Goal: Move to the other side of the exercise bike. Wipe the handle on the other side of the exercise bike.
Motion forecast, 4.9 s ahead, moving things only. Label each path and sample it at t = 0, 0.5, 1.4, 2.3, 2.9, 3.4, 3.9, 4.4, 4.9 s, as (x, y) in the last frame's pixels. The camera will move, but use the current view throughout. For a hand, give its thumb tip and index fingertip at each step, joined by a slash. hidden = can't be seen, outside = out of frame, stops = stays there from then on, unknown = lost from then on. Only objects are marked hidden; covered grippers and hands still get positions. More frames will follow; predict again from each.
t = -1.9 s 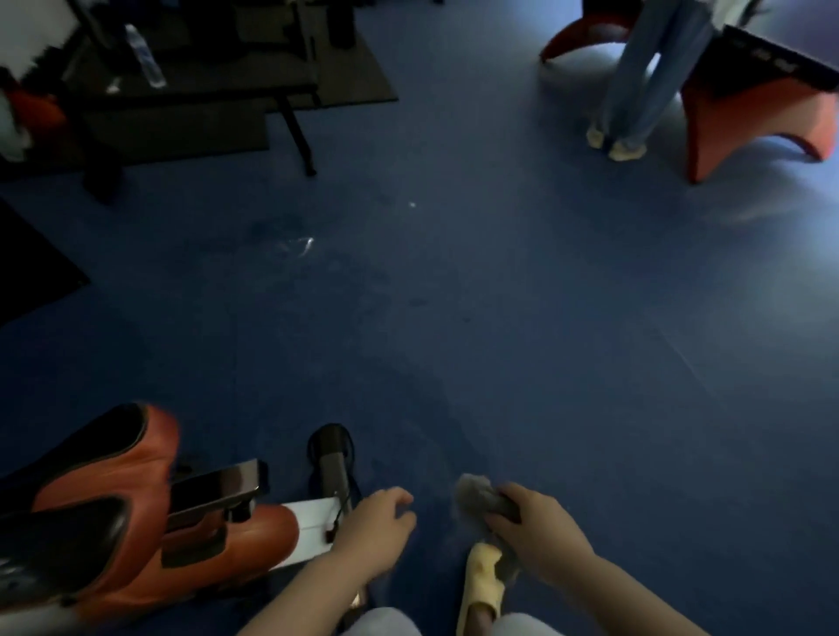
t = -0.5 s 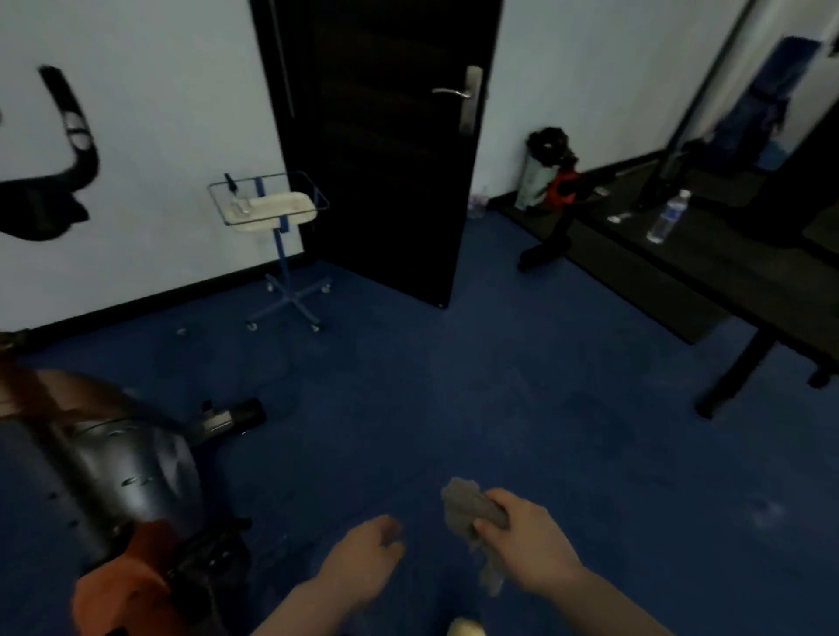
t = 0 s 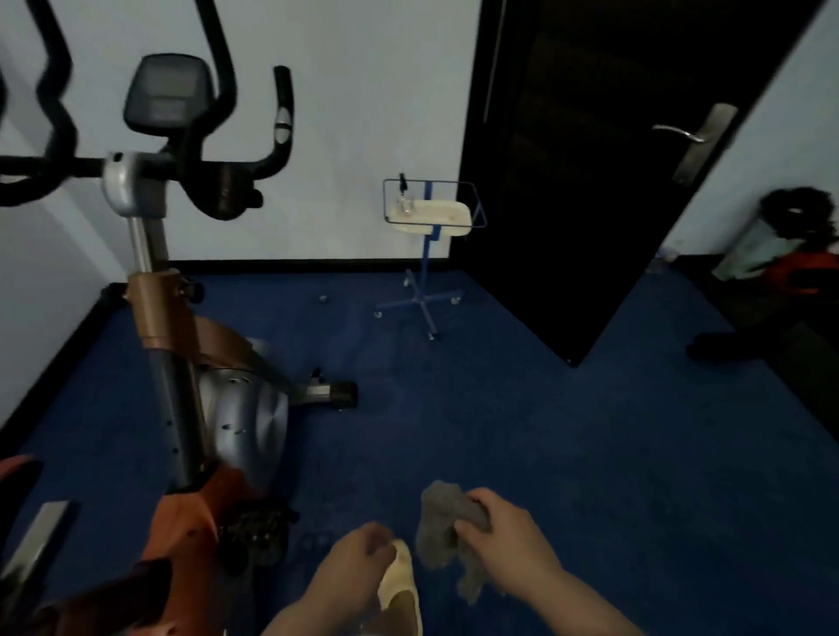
gray rag: (450, 525) (396, 328) (207, 171) (201, 130) (225, 171) (242, 163) (233, 165) (214, 167) (270, 155)
left hand: (392, 550)/(398, 547) (351, 334)/(356, 327) (181, 204)/(181, 193) (175, 180)/(194, 174) (173, 165)/(197, 177) (180, 162)/(197, 179) (204, 149)/(207, 164) (212, 150)/(214, 163) (233, 125)/(241, 139)
right hand: (453, 521)/(453, 507) (399, 321)/(403, 321) (216, 183)/(205, 173) (183, 117)/(183, 109) (220, 166)/(222, 157) (229, 142)/(238, 140) (229, 158)/(238, 159) (215, 169)/(211, 167) (266, 137)/(271, 146)

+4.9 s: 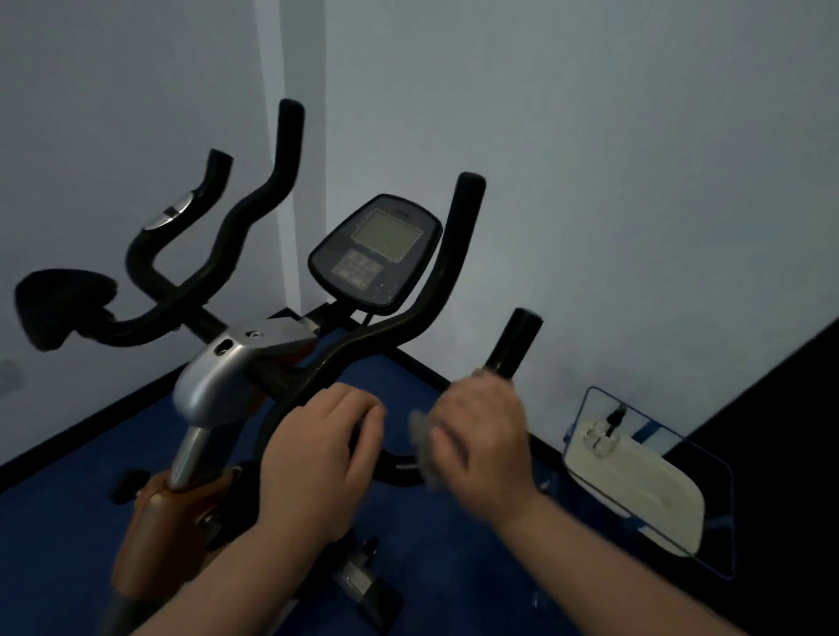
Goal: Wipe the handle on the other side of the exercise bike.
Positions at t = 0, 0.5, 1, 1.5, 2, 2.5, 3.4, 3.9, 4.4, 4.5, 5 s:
gray rag: (422, 446) (454, 410) (513, 304) (510, 349) (500, 320) (457, 410) (348, 427) (342, 442) (263, 437) (301, 408) (311, 368)
left hand: (379, 409)/(384, 421) (376, 411)/(386, 426) (371, 411)/(383, 429) (375, 410)/(381, 430) (373, 413)/(380, 430) (375, 413)/(380, 430) (285, 418)/(302, 419) (240, 434)/(261, 432) (219, 452)/(233, 466) (222, 449)/(241, 462) (237, 443)/(263, 426)
right hand: (433, 416)/(435, 423) (464, 388)/(465, 379) (535, 288)/(517, 297) (505, 384)/(501, 373) (481, 313)/(496, 304) (445, 408)/(443, 389) (345, 415)/(363, 421) (312, 422)/(320, 410) (276, 441)/(247, 434) (307, 405)/(282, 397) (316, 374)/(293, 368)

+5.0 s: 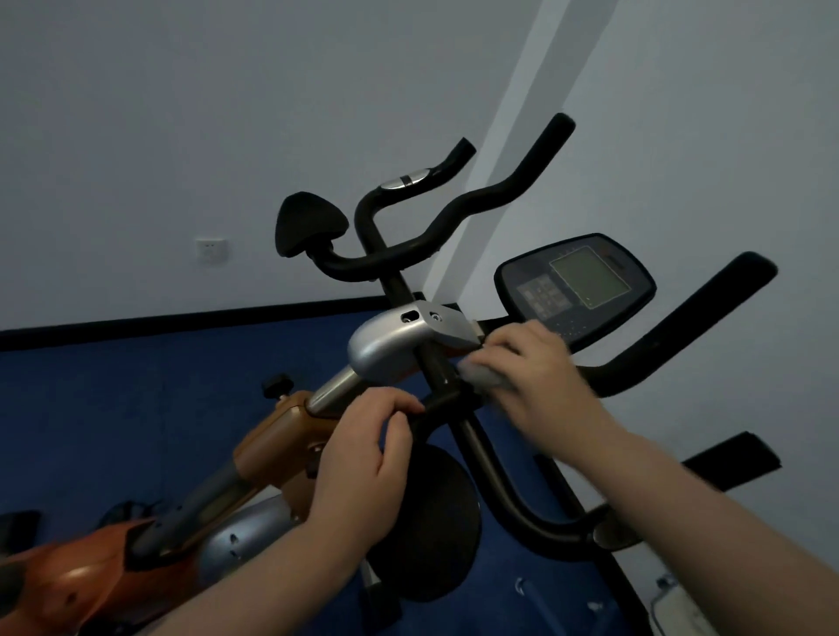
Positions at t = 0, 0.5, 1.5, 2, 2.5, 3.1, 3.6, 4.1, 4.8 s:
gray rag: (482, 376) (621, 373) (516, 373) (504, 373) (640, 322) (665, 359) (692, 332) (658, 335) (562, 388)
left hand: (400, 413)/(424, 409) (401, 412)/(429, 410) (403, 414)/(412, 422) (408, 414)/(420, 414) (572, 350)/(560, 365) (563, 353)/(533, 384) (557, 354)/(536, 379) (553, 342)/(528, 376) (462, 343)/(480, 354)
right hand: (485, 385)/(466, 367) (617, 330)/(621, 340) (499, 356)/(500, 337) (482, 377)/(487, 354) (636, 321)/(641, 309) (728, 335)/(736, 327) (729, 316)/(770, 288) (636, 335)/(644, 322) (571, 360)/(574, 329)

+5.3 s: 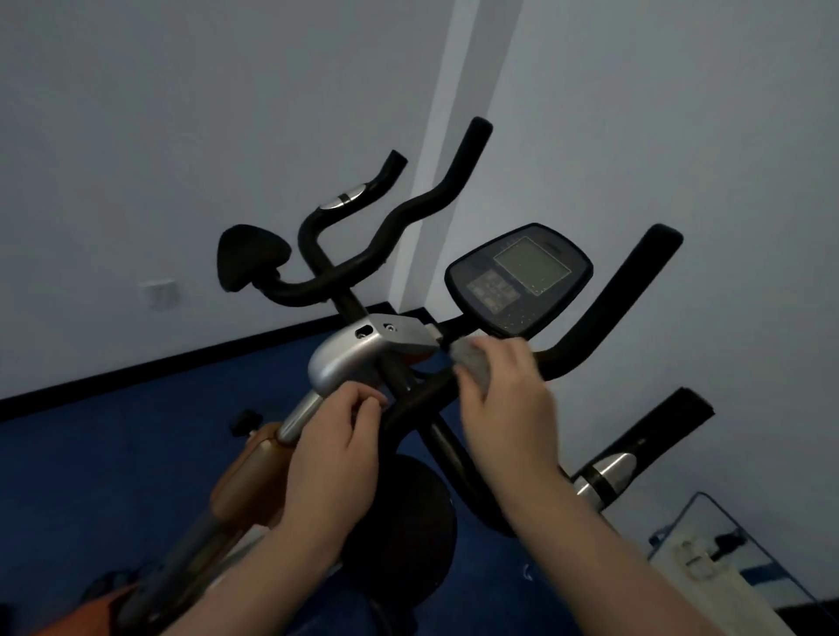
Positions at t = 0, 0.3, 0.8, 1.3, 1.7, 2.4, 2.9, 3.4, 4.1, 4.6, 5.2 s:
gray rag: (471, 362) (437, 345) (401, 371) (459, 394) (447, 426) (460, 463) hidden hidden (680, 434) (496, 508) (445, 438)
left hand: (371, 398)/(392, 410) (367, 398)/(383, 408) (366, 410)/(385, 416) (382, 424)/(396, 412) (395, 443)/(412, 431) (460, 441)/(471, 429) (497, 456)/(492, 460) (472, 453)/(495, 465) (473, 442)/(491, 453) (409, 438)/(433, 434) (400, 446)/(401, 436)
right hand: (455, 368)/(461, 341) (423, 355)/(417, 323) (388, 385)/(382, 369) (450, 404)/(433, 382) (449, 419)/(445, 439) (468, 487)/(463, 436) (567, 480)/(558, 483) (646, 402)/(645, 408) (645, 457)/(679, 415) (509, 539)/(496, 472) (449, 440)/(443, 433)

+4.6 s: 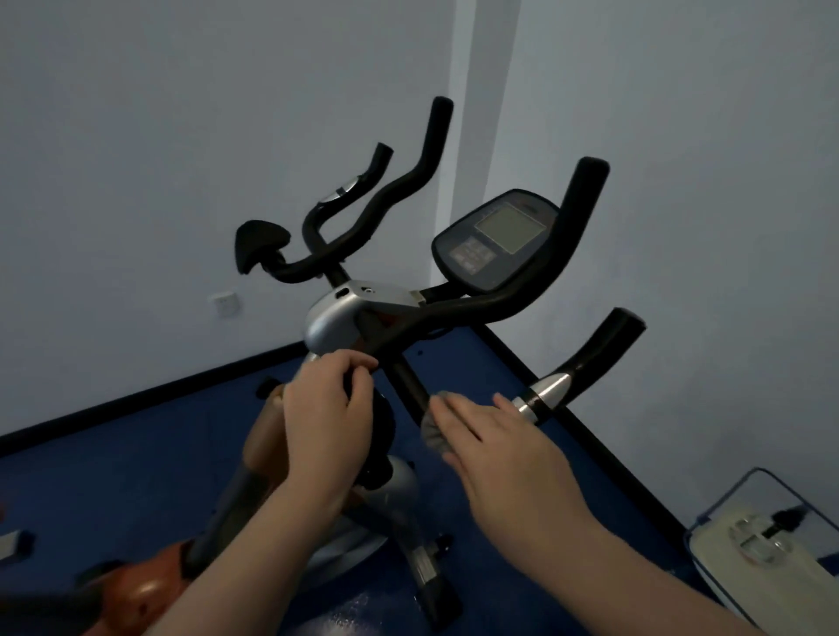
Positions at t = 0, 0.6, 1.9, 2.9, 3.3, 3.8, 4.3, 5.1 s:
gray rag: (438, 425) (403, 373) (367, 327) (379, 316) (435, 302) (473, 315) (368, 315) (397, 305)
left hand: (358, 365)/(379, 362) (350, 371)/(357, 368) (347, 372)/(336, 370) (335, 371)/(331, 365) (389, 328)/(393, 313) (379, 347)/(384, 329) (342, 354)/(349, 344) (341, 354)/(345, 359)
right hand: (450, 451)/(438, 395) (402, 372)/(404, 371) (369, 327)/(365, 324) (384, 334)/(374, 325) (445, 338)/(426, 314) (475, 304)/(472, 289) (362, 312)/(351, 311) (397, 313)/(390, 300)

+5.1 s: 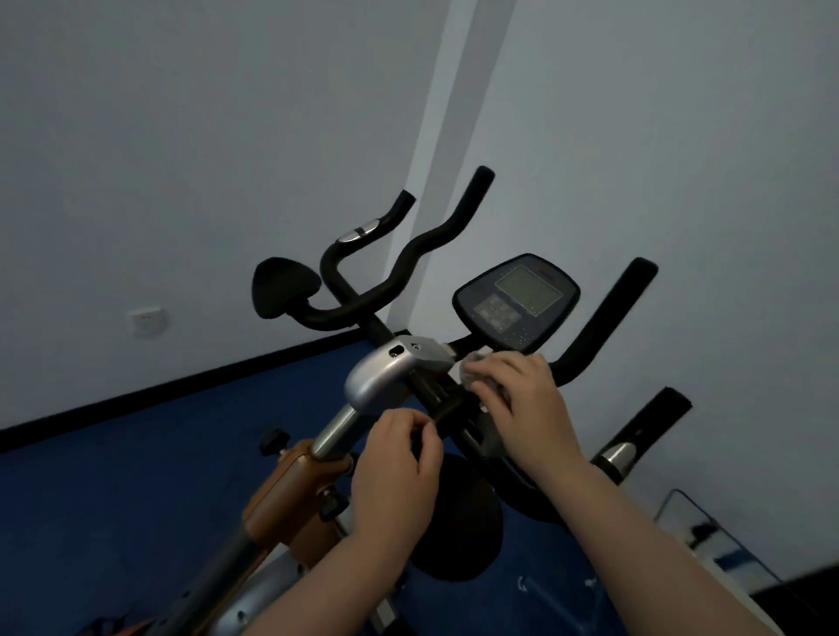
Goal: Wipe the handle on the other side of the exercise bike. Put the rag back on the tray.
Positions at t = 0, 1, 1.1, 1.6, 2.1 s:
gray rag: (477, 374) outside outside outside outside
left hand: (434, 426)/(441, 432) outside outside outside (773, 619)/(769, 614)
right hand: (478, 382)/(468, 368) outside outside outside outside

